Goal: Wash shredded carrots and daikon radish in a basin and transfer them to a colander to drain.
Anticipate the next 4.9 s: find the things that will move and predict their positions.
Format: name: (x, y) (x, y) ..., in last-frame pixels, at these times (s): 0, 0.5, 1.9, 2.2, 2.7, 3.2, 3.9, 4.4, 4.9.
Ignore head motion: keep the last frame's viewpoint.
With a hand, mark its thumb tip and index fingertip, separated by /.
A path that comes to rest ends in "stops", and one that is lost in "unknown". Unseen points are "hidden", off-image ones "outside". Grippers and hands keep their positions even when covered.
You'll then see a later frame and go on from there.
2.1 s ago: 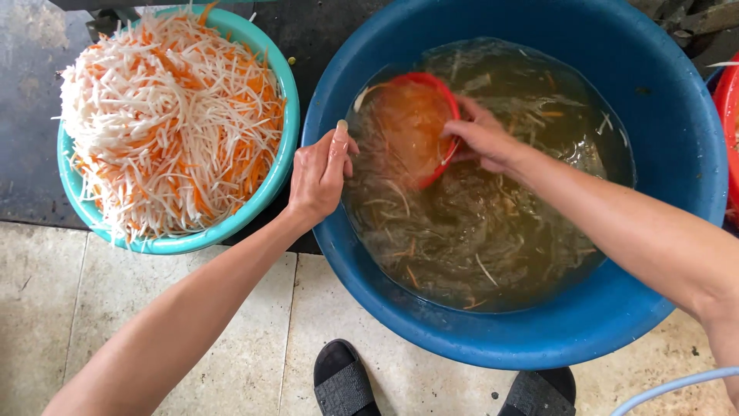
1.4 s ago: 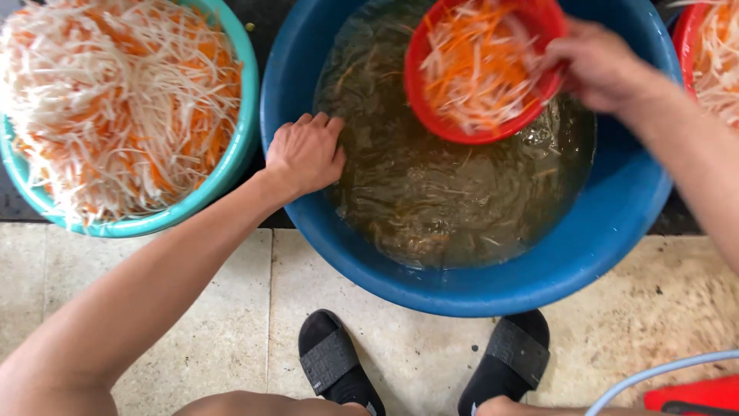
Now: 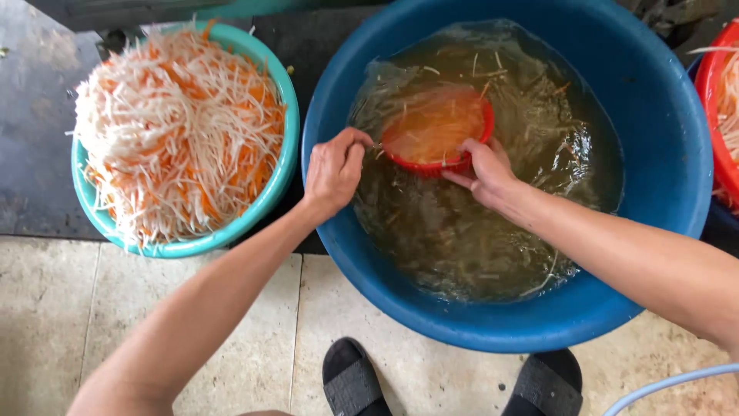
small red plastic strainer basket: (438, 131) (454, 86) (398, 157) (402, 175) (568, 93) (551, 198) (414, 178) (469, 107) (458, 133)
left hand: (357, 142)/(366, 142) (360, 144)/(367, 142) (329, 123)/(352, 131) (319, 120)/(335, 118) (378, 165)/(379, 150) (385, 178)/(388, 168) (366, 138)/(366, 109) (345, 127)/(340, 88) (358, 131)/(360, 104)
right hand: (461, 148)/(468, 132) (493, 112)/(490, 96) (440, 159)/(433, 130) (454, 176)/(440, 166) (621, 93)/(608, 62) (588, 181)/(542, 146) (458, 184)/(450, 160) (518, 121)/(504, 104) (492, 125)/(491, 119)

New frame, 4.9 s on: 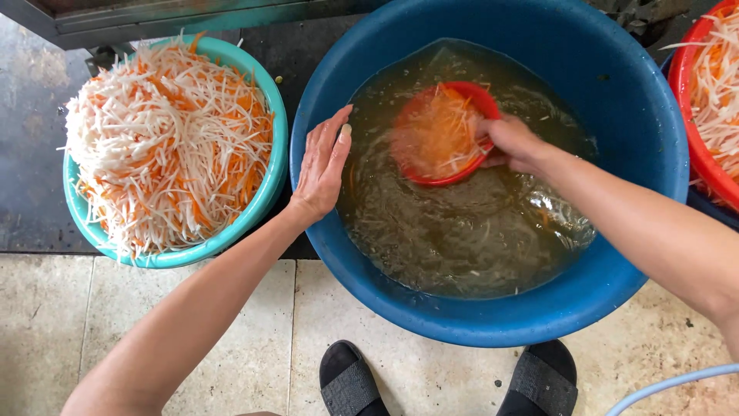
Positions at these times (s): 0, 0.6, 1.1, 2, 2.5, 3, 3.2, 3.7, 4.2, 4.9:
small red plastic strainer basket: (446, 134) (484, 90) (472, 90) (387, 177) (452, 119) (448, 137) (460, 128) outside (473, 109) (501, 124)
left hand: (345, 134)/(347, 108) (351, 134)/(357, 114) (335, 133)/(335, 106) (323, 129)/(320, 93) (330, 127)/(333, 96) (344, 135)/(353, 114) (347, 134)/(358, 120) (345, 139)/(357, 126) (334, 132)/(323, 95) (356, 132)/(351, 98)
right hand: (477, 125)/(477, 119) (513, 110)/(512, 100) (498, 102)/(507, 62) (429, 180)/(418, 159) (492, 137)/(483, 105) (488, 151)/(481, 129) (499, 148)/(492, 132) (655, 9)/outside (525, 126)/(522, 113) (559, 139)/(553, 123)

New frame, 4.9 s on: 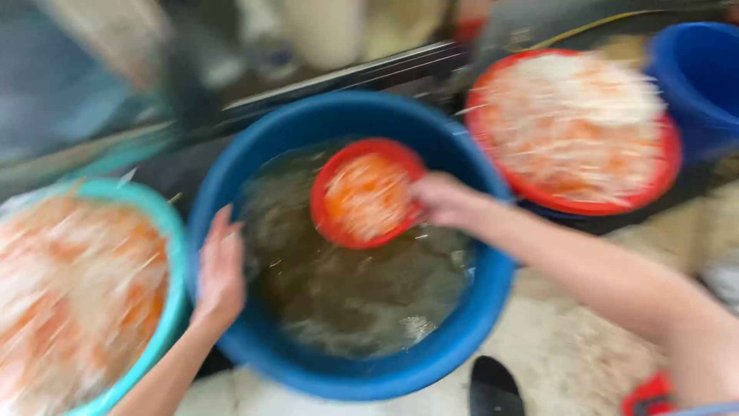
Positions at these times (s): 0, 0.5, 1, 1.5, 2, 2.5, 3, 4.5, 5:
small red plastic strainer basket: (368, 193) (373, 177) (617, 30) (593, 93) (705, 44) (504, 98) (366, 153) hidden hidden
left hand: (236, 236)/(228, 209) (225, 248)/(251, 251) (257, 250)/(266, 251) (263, 258)/(262, 255) (266, 262)/(265, 255) (278, 258)/(267, 240) (321, 295)/(296, 250) (289, 268)/(276, 237) (307, 294)/(301, 258)
right hand: (413, 193)/(405, 183) (404, 176)/(390, 168) (656, 41)/(656, 17) (591, 154)/(574, 90) (693, 95)/outside (527, 128)/(535, 55) (384, 174)/(374, 125) unknown

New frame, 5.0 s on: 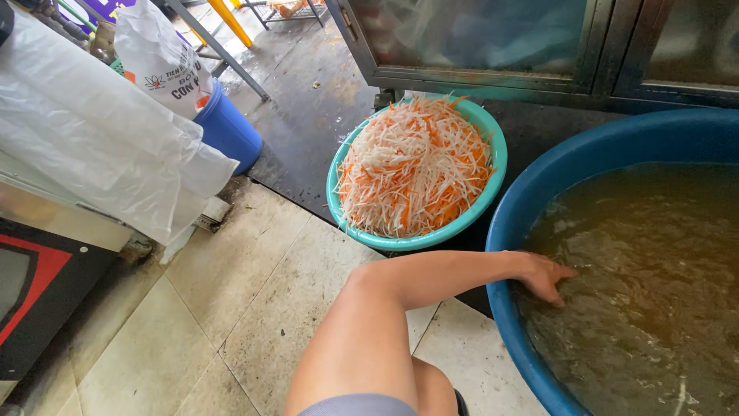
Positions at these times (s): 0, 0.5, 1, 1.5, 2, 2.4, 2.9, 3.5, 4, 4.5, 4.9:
small red plastic strainer basket: hidden outside (663, 219) outside outside outside (609, 355) (672, 258) outside outside (725, 232)
left hand: (562, 308)/(580, 274) (555, 314)/(559, 293) (565, 326)/(576, 295) (550, 348)/(567, 325) (547, 346)/(570, 318) (537, 348)/(533, 339) (582, 280)/(575, 284) (590, 222)/(587, 201) (582, 288)/(579, 245) (574, 305)/(572, 266) (578, 335)/(584, 298)

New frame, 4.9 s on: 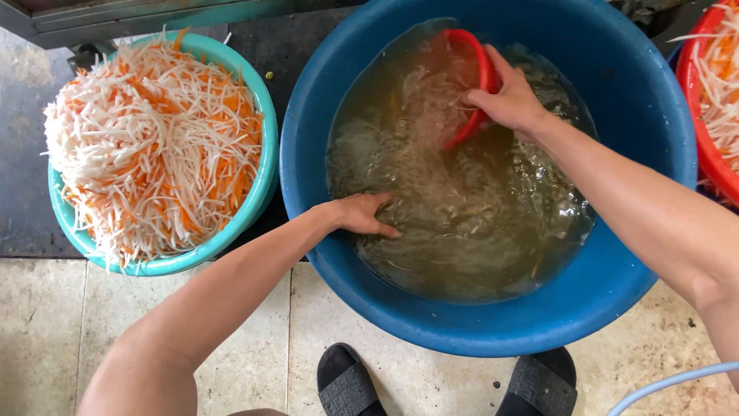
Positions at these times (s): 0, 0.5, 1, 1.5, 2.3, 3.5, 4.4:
small red plastic strainer basket: (453, 89) (425, 183) (535, 197) (496, 234) (477, 125) (523, 83) (444, 137)
left hand: (396, 231)/(391, 193) (353, 151)/(352, 160) (364, 162)/(365, 165) (364, 166)/(365, 170) (385, 199)/(377, 183) (381, 169)/(372, 151) (370, 199)/(362, 203)
right hand: (468, 96)/(491, 42) (455, 179)/(417, 128) (580, 178)/(500, 171) (523, 216)/(515, 207) (505, 131)/(517, 107) (578, 76)/(570, 65) (477, 146)/(475, 121)

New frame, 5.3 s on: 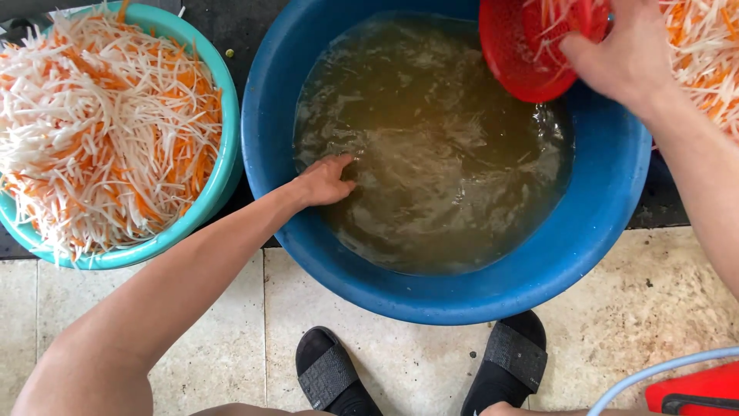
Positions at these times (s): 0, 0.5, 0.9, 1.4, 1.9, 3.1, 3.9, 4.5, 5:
small red plastic strainer basket: (540, 42) (476, 141) (441, 217) (391, 188) (546, 56) (402, 77) (488, 116) (365, 112) (448, 59)
left hand: (353, 182)/(351, 159) (351, 192)/(351, 194) (346, 171)/(349, 173) (325, 121)/(334, 131) (334, 135)/(335, 137) (360, 191)/(358, 187) (358, 201)/(358, 197) (359, 217)/(354, 228) (367, 213)/(364, 226)
right hand: (578, 36)/(587, 6) (510, 132)/(488, 77) (460, 203)/(437, 156) (434, 182)/(422, 170) (553, 72)/(577, 5) (450, 89)/(438, 76) (520, 119)/(513, 60) (397, 102)/(389, 101) (481, 43)/(478, 44)

